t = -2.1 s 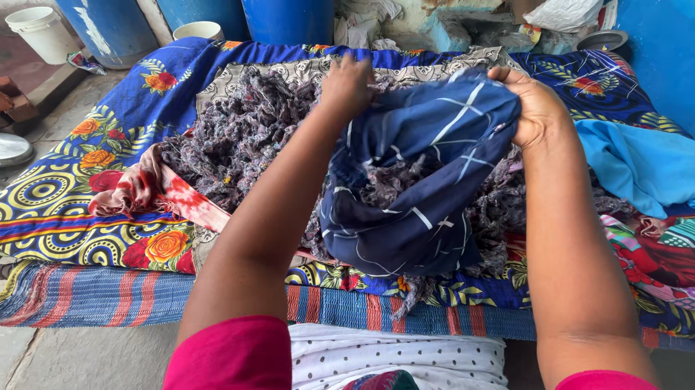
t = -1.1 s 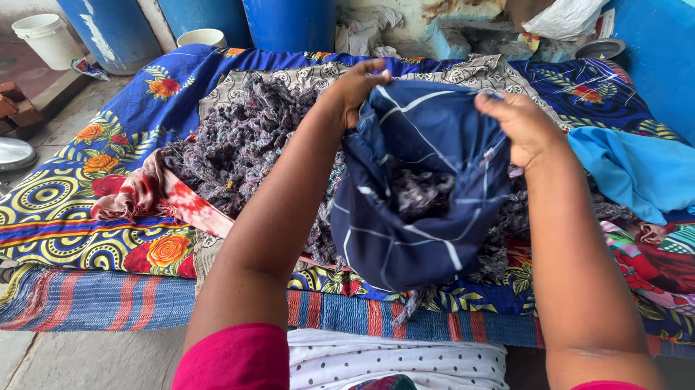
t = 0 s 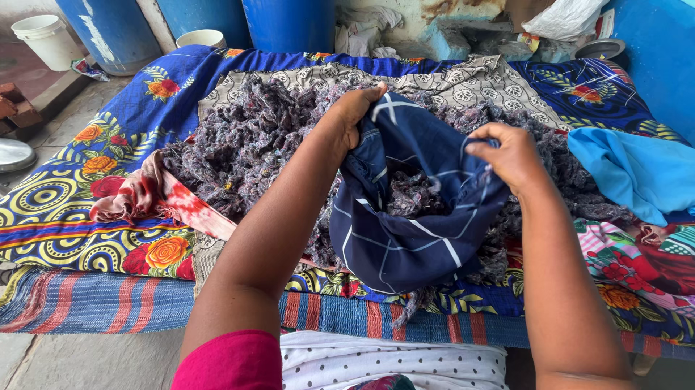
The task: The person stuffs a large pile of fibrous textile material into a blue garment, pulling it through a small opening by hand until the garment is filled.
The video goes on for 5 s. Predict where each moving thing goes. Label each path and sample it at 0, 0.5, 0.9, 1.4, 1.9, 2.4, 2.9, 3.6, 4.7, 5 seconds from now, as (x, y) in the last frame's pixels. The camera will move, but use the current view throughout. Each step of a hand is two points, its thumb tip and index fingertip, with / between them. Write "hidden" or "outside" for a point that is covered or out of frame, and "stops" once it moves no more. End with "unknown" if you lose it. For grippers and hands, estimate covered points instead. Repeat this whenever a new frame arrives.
navy blue checked fabric cover: (418, 200) (442, 165) (402, 205) (401, 215) (413, 176) (416, 201) (412, 194) (428, 204) (387, 214) (388, 206)
left hand: (385, 86)/(393, 106) (376, 40)/(381, 39) (388, 106)/(381, 92) (433, 103)/(417, 111) (403, 45)/(415, 66) (378, 112)/(387, 123) (360, 103)/(371, 112) (442, 134)/(449, 126) (392, 85)/(400, 86) (364, 89)/(370, 86)
right hand: (468, 152)/(472, 144) (527, 62)/(516, 61) (466, 117)/(464, 109) (438, 153)/(450, 122) (478, 117)/(480, 102) (462, 125)/(459, 121) (489, 153)/(486, 147) (499, 128)/(479, 129) (426, 212)/(426, 221) (468, 200)/(473, 205)

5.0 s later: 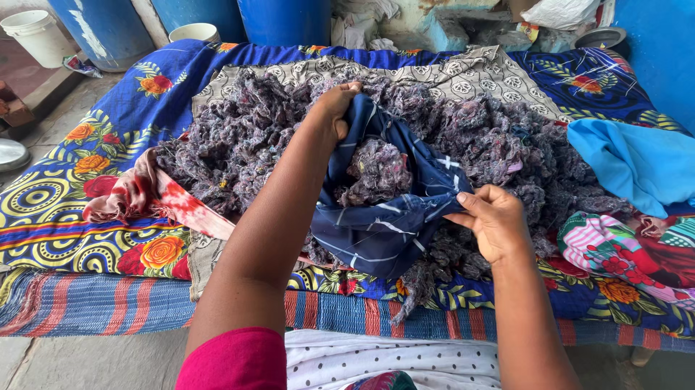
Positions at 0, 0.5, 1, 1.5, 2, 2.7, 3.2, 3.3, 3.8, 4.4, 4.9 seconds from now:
navy blue checked fabric cover: (386, 204) (397, 208) (388, 212) (408, 171) (412, 178) (391, 223) (396, 228) (395, 234) (406, 198) (394, 216) (396, 225)
left hand: (359, 85)/(365, 82) (344, 104)/(346, 102) (341, 112)/(324, 105) (330, 88)/(340, 103) (303, 79)/(323, 90) (354, 148)/(347, 128) (431, 111)/(433, 129) (430, 105)/(432, 127) (405, 78)/(402, 87) (358, 148)/(357, 133) (350, 149)/(352, 139)
right hand: (466, 197)/(471, 202) (484, 193)/(477, 189) (458, 202)/(456, 195) (502, 140)/(486, 128) (527, 90)/(513, 89) (469, 134)/(456, 139) (459, 137)/(477, 129) (444, 149)/(469, 133) (475, 122)/(464, 119) (479, 150)/(473, 146) (478, 194)/(475, 191)

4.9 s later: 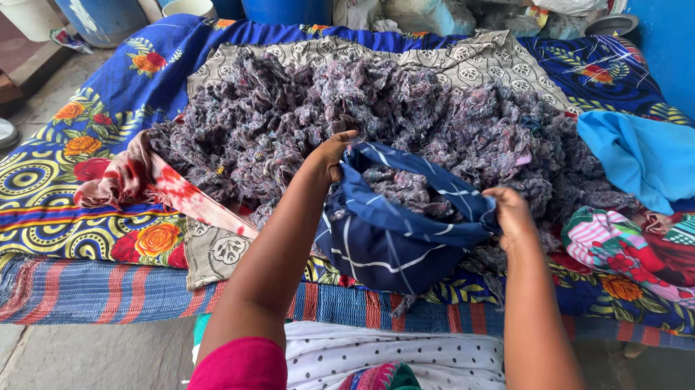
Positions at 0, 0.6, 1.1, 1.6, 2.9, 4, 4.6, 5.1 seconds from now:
navy blue checked fabric cover: (402, 222) (395, 237) (388, 217) (384, 229) (390, 221) (389, 211) (393, 213) (395, 227)
left hand: (357, 142)/(359, 131) (388, 173)/(387, 143) (365, 236)/(371, 212) (371, 238)/(379, 212) (384, 187)/(392, 164) (381, 199)/(388, 175) (386, 185)/(395, 175) (387, 203)/(402, 182)
right hand: (489, 193)/(486, 190) (387, 229)/(374, 197) (382, 187)/(386, 161) (411, 157)/(408, 147) (435, 218)/(442, 203) (389, 210)/(380, 189) (408, 225)/(413, 215) (405, 218)/(410, 167)

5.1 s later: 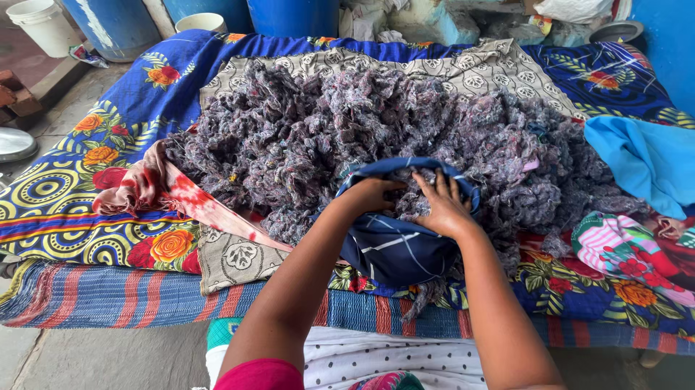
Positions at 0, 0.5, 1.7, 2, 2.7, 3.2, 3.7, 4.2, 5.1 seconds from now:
navy blue checked fabric cover: (402, 230) (402, 233) (395, 234) (389, 234) stops
clump of grey-purple fibre stuffing: hidden hidden hidden hidden (372, 120) (379, 106) (391, 127) (383, 190) (377, 183)
left hand: (392, 208)/(407, 186) (410, 184)/(414, 175) (390, 188)/(397, 162) (371, 134)/(374, 123) (364, 110)/(358, 106) (355, 101)/(349, 98) (370, 122)/(381, 120) (379, 182)/(384, 170) (379, 189)/(376, 170)
right hand: (411, 222)/(415, 171) (410, 228)/(408, 183) (400, 213)/(393, 190) (396, 157)/(396, 139) (370, 126)/(362, 110) (389, 103)/(388, 83) (402, 128)/(401, 109) (404, 206)/(397, 176) (442, 195)/(448, 184)

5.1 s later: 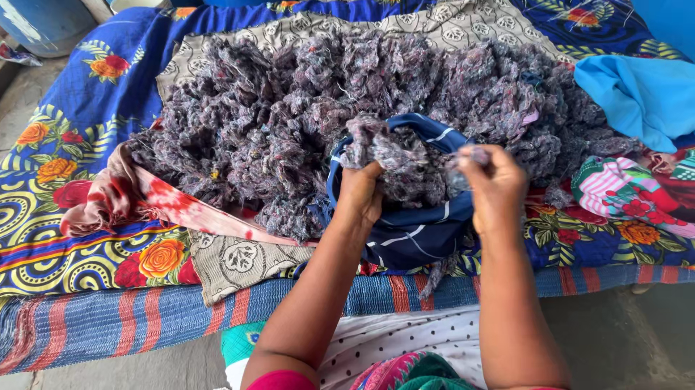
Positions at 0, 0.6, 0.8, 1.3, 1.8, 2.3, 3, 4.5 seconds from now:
clump of grey-purple fibre stuffing: (386, 157) (399, 149) (387, 151) (370, 148) (356, 145) (381, 151) (385, 154) (387, 163)
left hand: (386, 163)/(379, 143) (413, 167)/(407, 150) (393, 157)/(390, 141) (376, 148)/(376, 136) (363, 148)/(358, 133) (392, 164)/(380, 142) (393, 169)/(388, 147) (390, 163)/(390, 150)
right hand: (460, 160)/(465, 147) (430, 171)/(433, 165) (457, 159)/(462, 154) (404, 178)/(410, 151) (443, 157)/(449, 146) (424, 165)/(429, 156) (423, 166)/(425, 159) (417, 160)/(418, 152)

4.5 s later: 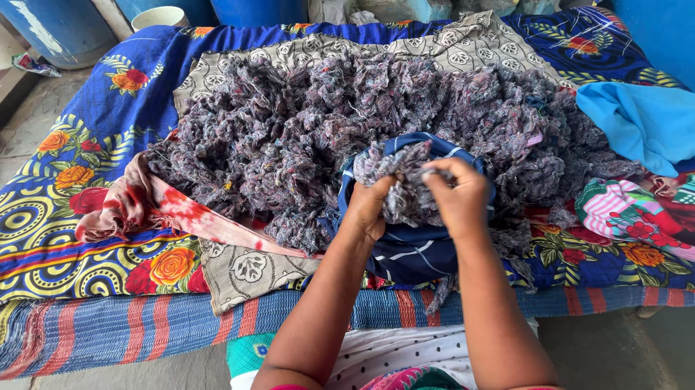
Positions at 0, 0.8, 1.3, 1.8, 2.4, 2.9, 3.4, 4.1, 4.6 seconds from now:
left hand: (400, 176)/(399, 163) (404, 180)/(404, 167) (384, 171)/(392, 160) (394, 175)/(403, 165) (395, 171)/(398, 159) (397, 173)/(396, 158) (397, 172)/(396, 159) (395, 166)/(403, 162) (395, 171)/(413, 180)
right hand: (427, 174)/(428, 166) (416, 172)/(420, 159) (456, 162)/(461, 154) (450, 163)/(456, 149) (436, 168)/(439, 156) (441, 166)/(448, 157) (417, 185)/(417, 177) (440, 174)/(441, 165) (419, 172)/(417, 164)

